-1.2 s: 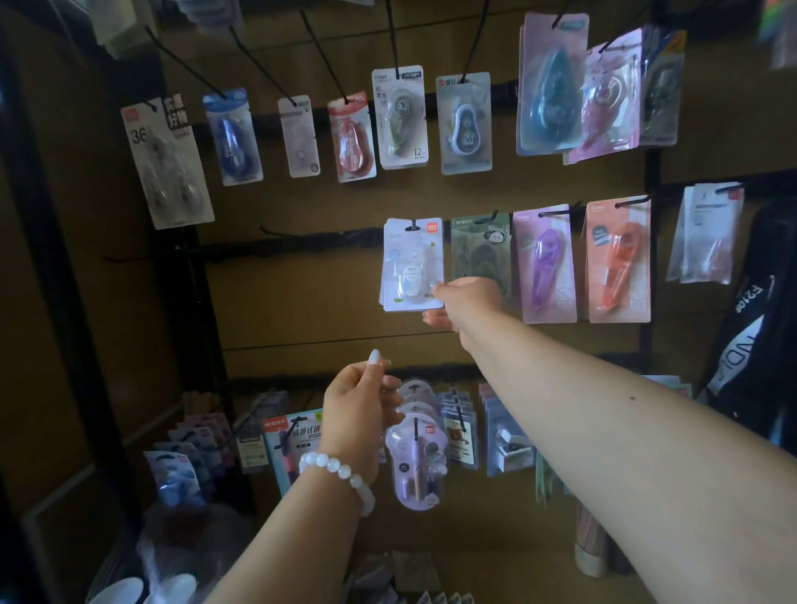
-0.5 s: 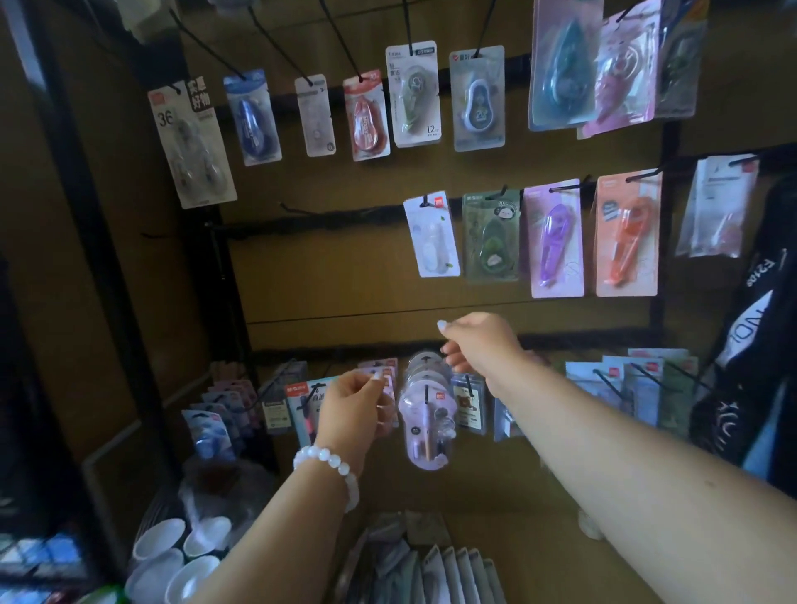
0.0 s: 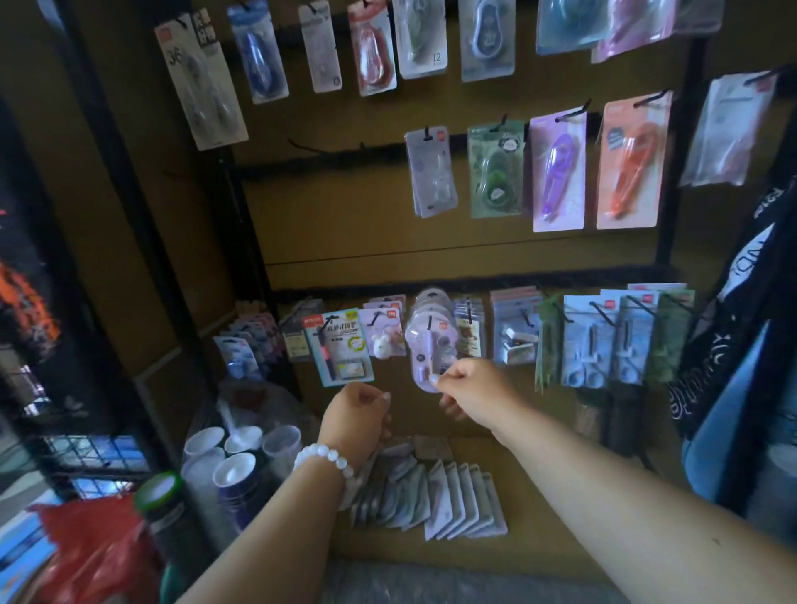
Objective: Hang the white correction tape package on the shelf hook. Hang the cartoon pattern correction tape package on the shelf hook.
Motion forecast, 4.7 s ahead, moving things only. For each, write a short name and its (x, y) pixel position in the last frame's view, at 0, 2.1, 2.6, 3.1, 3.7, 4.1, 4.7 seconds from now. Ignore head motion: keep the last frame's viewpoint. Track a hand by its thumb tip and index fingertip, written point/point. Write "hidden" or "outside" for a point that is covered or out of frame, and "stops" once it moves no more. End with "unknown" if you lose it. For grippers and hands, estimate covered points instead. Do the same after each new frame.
purple cartoon correction tape package: hidden (396, 444) (396, 444) (402, 439) (399, 425) (383, 453) (389, 465)
pale lavender correction tape package: hidden (393, 464) (393, 464) (399, 459) (406, 454) (396, 483) (394, 494)

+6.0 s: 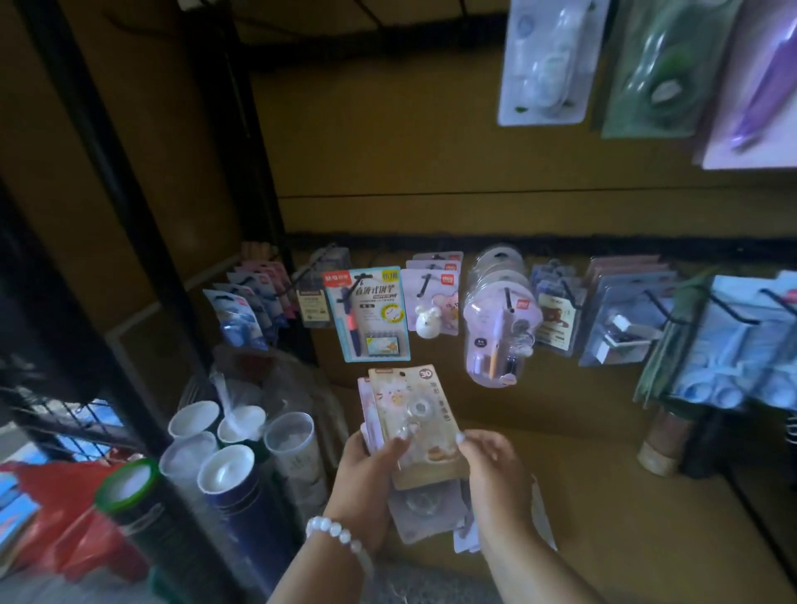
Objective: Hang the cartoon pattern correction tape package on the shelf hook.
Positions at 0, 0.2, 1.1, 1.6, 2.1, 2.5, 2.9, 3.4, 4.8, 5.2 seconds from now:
beige cartoon correction tape package: (418, 423) (424, 409) (468, 329) (446, 268) (459, 71) (457, 69) (453, 74) (458, 77) hidden hidden
purple cartoon correction tape package: (370, 413) (373, 392) (396, 329) (358, 254) (385, 234) (392, 240) (391, 241) (390, 231) (466, 38) (460, 53)
pale lavender correction tape package: (425, 508) (424, 507) (354, 369) (348, 327) (307, 230) (310, 222) (305, 220) (311, 215) (362, 209) (365, 219)
left hand: (413, 437)/(402, 428) (412, 429)/(412, 410) (329, 326)/(361, 315) (368, 277)/(370, 262) (346, 220)/(344, 211) (357, 227)/(354, 220) (356, 223)/(349, 216) (358, 218)/(354, 211) (323, 159)/(358, 165) (329, 171)/(357, 179)
right hand: (457, 434)/(458, 433) (429, 403)/(431, 411) (472, 332)/(471, 319) (448, 268)/(447, 255) (480, 70)/(475, 58) (470, 49)/(471, 52) (469, 59)/(469, 82) (458, 101)/(469, 138) outside/(506, 62) outside/(494, 59)

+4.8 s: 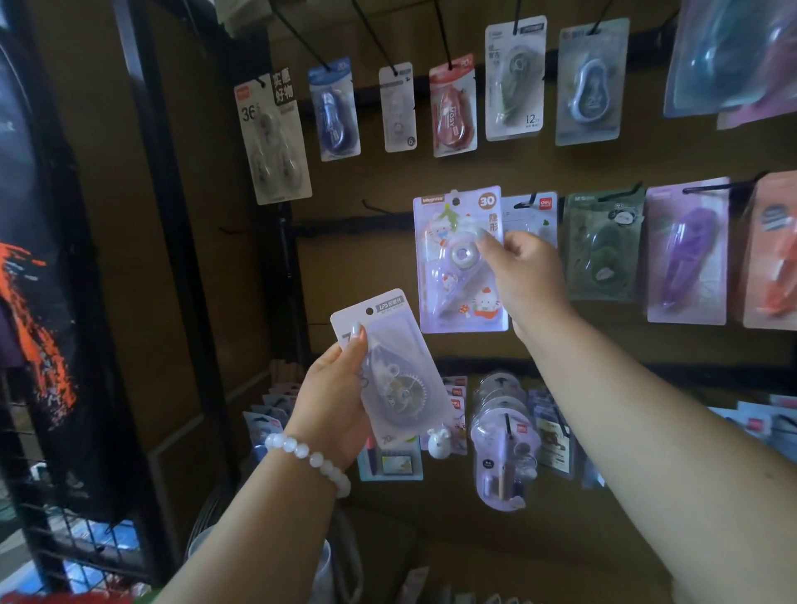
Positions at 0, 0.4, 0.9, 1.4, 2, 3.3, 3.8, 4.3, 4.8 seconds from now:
pale lavender correction tape package: (391, 369) (393, 375) (399, 382) (399, 386) (399, 381) (354, 239) (356, 235) (355, 267) (351, 237)
left hand: (363, 330)/(386, 329) (368, 339)/(384, 336) (376, 344)/(387, 344) (381, 345)/(390, 346) (370, 340)/(392, 348) (332, 280)/(347, 287) (329, 269)/(347, 276) (330, 307)/(348, 315) (326, 277)/(342, 283)
right hand: (477, 224)/(487, 266) (474, 228)/(479, 262) (469, 230)/(475, 250) (461, 284)/(481, 296) (401, 369)/(406, 377) (354, 219)/(366, 245) (360, 213)/(371, 240) (358, 251)/(368, 264) (358, 226)/(361, 240)

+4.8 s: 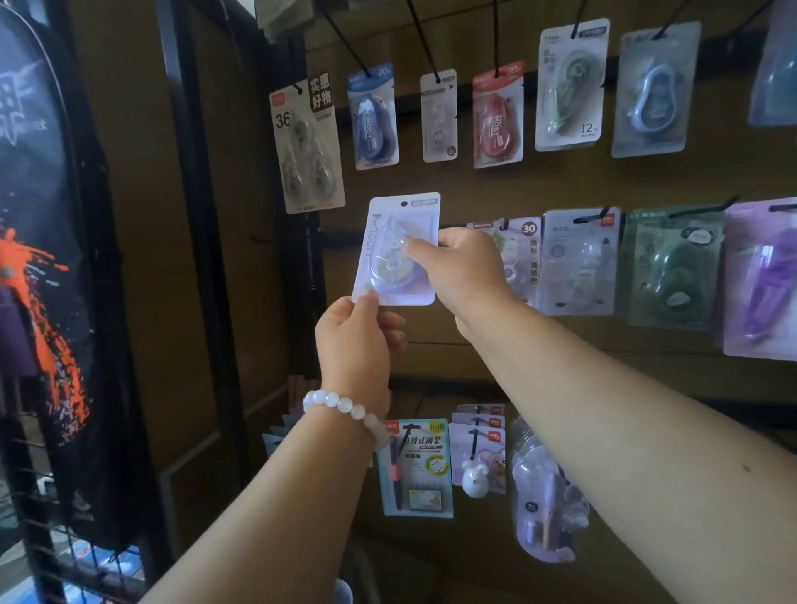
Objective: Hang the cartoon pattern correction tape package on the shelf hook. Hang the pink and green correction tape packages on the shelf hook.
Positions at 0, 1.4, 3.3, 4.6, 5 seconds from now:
pale lavender correction tape package: (397, 249) (430, 263) hidden hidden hidden
left hand: (367, 293)/(386, 301) (381, 376)/(395, 384) outside outside outside
right hand: (405, 237)/(407, 253) (431, 294)/(437, 321) outside outside outside

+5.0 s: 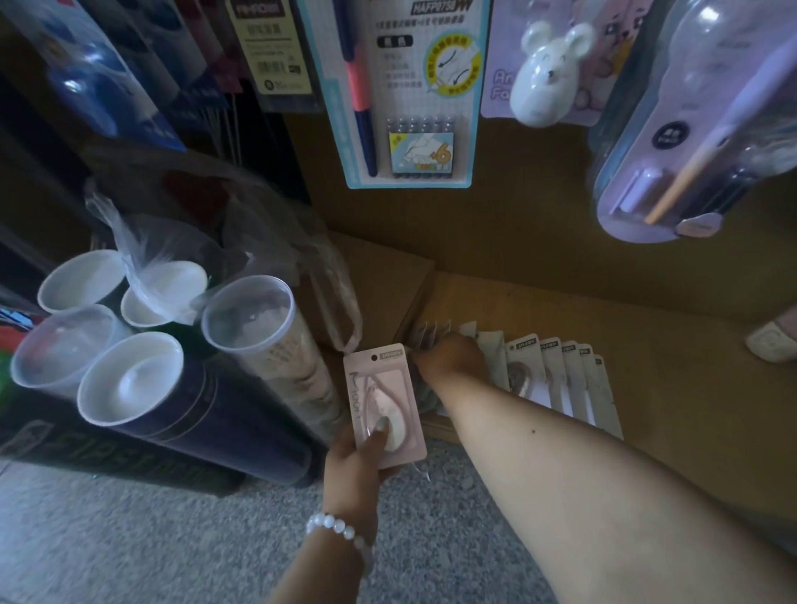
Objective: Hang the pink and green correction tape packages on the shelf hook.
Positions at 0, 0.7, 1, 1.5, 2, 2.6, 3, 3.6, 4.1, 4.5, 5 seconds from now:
pink correction tape package: (384, 406) (382, 413) (402, 409) (383, 373) (365, 377) (374, 367) (371, 370) (373, 370) (373, 370) (370, 372) (382, 364)
light green correction tape package: hidden (449, 337) (468, 358) (439, 431) (420, 430) (394, 440) (393, 444) (393, 445) (394, 450) (390, 450) (403, 454)
mint green correction tape package: hidden hidden hidden (438, 366) (438, 366) (438, 366) (438, 366) (419, 362) (424, 365) (418, 363) (482, 348)
pale lavender correction tape package: hidden hidden hidden (401, 475) (378, 398) (398, 382) (394, 385) (396, 383) (397, 385) (394, 385) (410, 381)
left hand: (382, 419)/(379, 409) (382, 429)/(378, 414) (403, 428)/(400, 412) (425, 444)/(424, 411) (405, 431)/(405, 404) (406, 433)/(399, 411) (405, 439)/(396, 417) (411, 438)/(398, 415) (409, 444)/(398, 420) (403, 446)/(394, 421) (422, 454)/(410, 421)
right hand: (409, 341)/(425, 358) (474, 326)/(476, 337) (490, 339)/(493, 348) (433, 386)/(448, 402) (418, 391)/(431, 401) (455, 365)/(453, 387) (443, 370)/(442, 385) (433, 355)/(436, 352) (442, 371)/(446, 380) (425, 369)/(432, 380) (508, 324)/(497, 327)

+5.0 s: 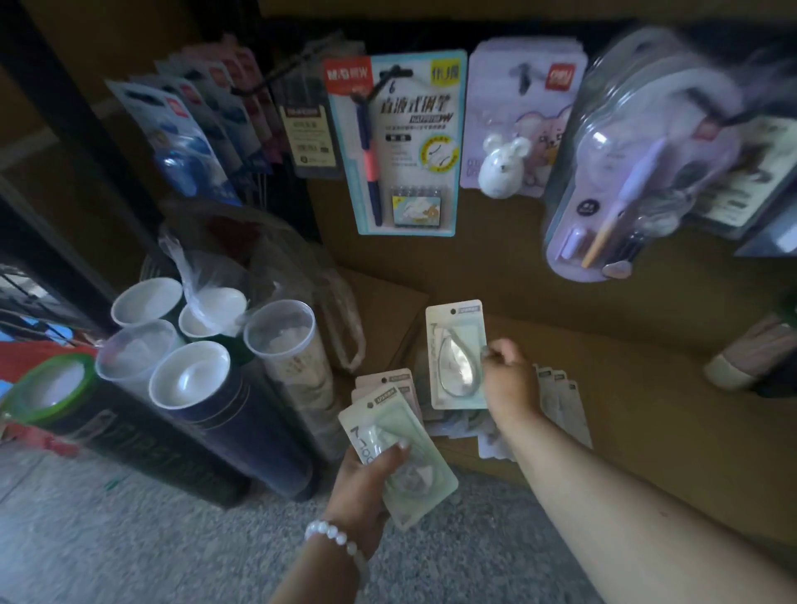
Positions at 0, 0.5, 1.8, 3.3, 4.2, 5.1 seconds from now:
pink correction tape package: (381, 380) (410, 279) hidden hidden outside hidden
light green correction tape package: (397, 456) (440, 431) hidden hidden hidden hidden
mint green correction tape package: (457, 355) (681, 436) hidden hidden hidden hidden
pale lavender correction tape package: (405, 394) (401, 303) hidden hidden hidden hidden
left hand: (413, 453)/(404, 430) (492, 402)/(469, 352) unknown
right hand: (487, 348)/(479, 350) (518, 312)/(525, 339) unknown

